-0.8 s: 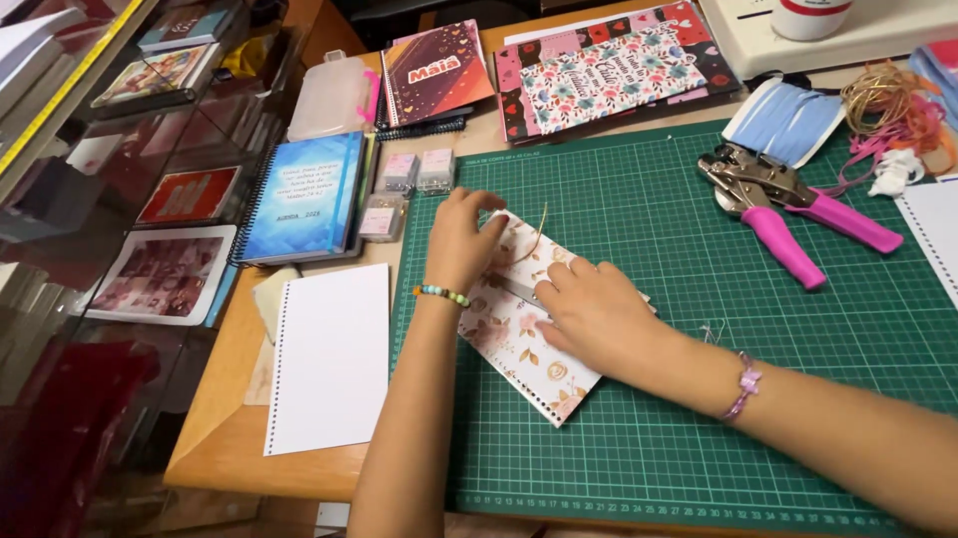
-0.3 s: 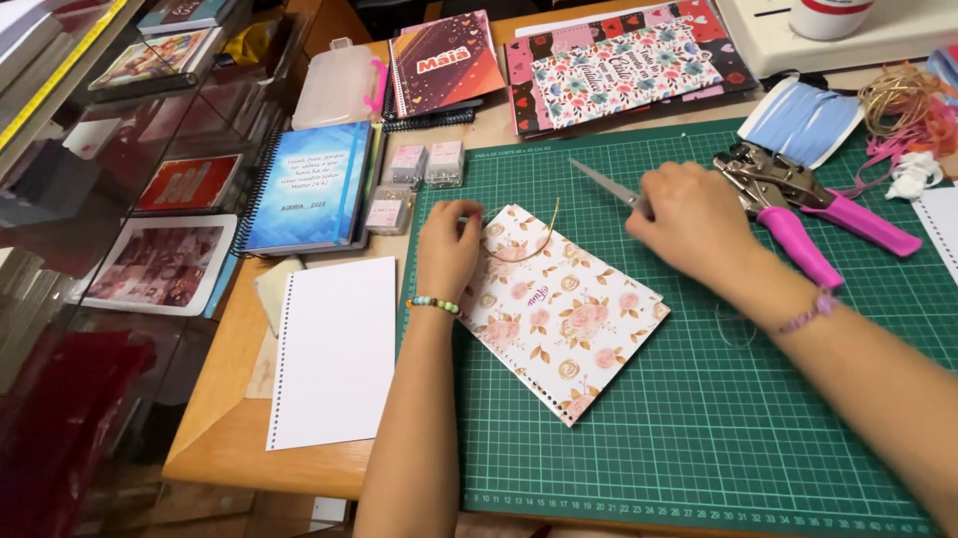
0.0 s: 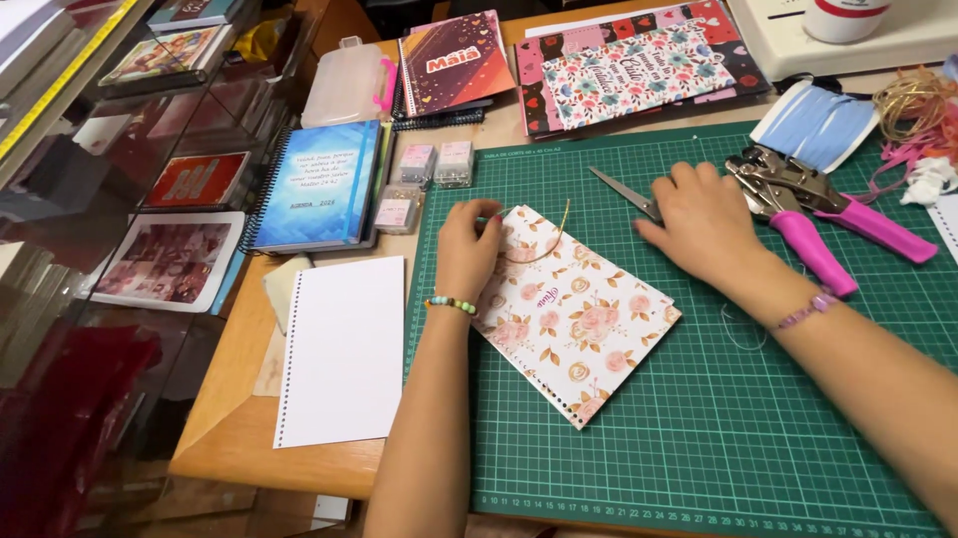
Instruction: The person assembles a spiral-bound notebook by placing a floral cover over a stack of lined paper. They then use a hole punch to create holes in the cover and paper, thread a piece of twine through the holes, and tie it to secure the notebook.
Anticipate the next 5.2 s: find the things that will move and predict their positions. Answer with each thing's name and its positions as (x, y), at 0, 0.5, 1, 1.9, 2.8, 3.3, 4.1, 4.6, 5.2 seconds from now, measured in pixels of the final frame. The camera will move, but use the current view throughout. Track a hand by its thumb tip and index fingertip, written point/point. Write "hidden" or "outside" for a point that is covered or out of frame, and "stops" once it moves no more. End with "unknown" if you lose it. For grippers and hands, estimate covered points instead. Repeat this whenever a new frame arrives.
black-handled scissors: (654, 211) (650, 242) stops
piece of gold twine: (545, 248) (545, 248) (545, 248) (657, 128) (672, 179) (672, 179) hidden hidden hidden
white cover with pink and gold flowers: (569, 314) (553, 302) (561, 301) (561, 301) (570, 299) (575, 305) (613, 198) (639, 188) (639, 188)
left hand: (497, 221)/(499, 208) (480, 217)/(483, 197) (487, 226)/(491, 199) (595, 329)/(603, 225) (583, 389)/(619, 304) (603, 362)/(618, 280) (578, 394)/(612, 285) (593, 372)/(603, 307) (587, 318)/(589, 305)
right hand: (642, 227)/(665, 199) (627, 360)/(589, 305) (605, 297)/(586, 250) (649, 169)/(663, 173) (596, 241)/(583, 211) (598, 237)/(577, 200) (661, 145)/(649, 122) (544, 226)/(525, 171) (595, 276)/(575, 221)

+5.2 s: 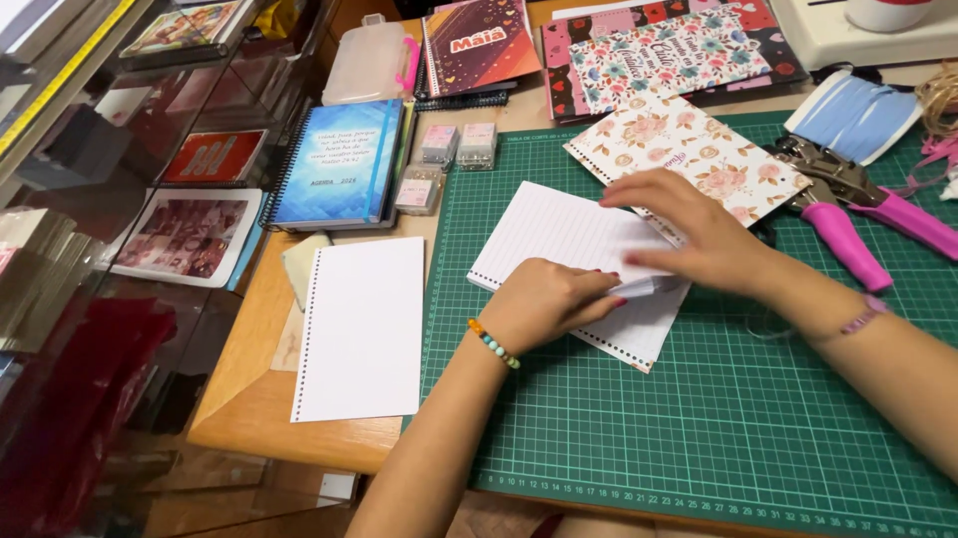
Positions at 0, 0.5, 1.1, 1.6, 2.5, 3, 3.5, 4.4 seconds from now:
stack of lined paper: (576, 266) (585, 266) (590, 266) (603, 224) (580, 220) (580, 213) (577, 205) (349, 182)
left hand: (613, 304)/(615, 290) (602, 267)/(573, 286) (607, 282)/(583, 292) (570, 273)/(553, 186) (521, 227)/(500, 195) (527, 220)/(508, 204) (529, 243)/(520, 228) (352, 221)/(338, 217)
right hand: (623, 260)/(606, 204) (657, 370)/(656, 318) (664, 300)/(687, 283) (674, 216)/(655, 205) (619, 238)/(624, 182) (623, 214)/(633, 175) (611, 221)/(618, 187) (460, 173)/(443, 159)

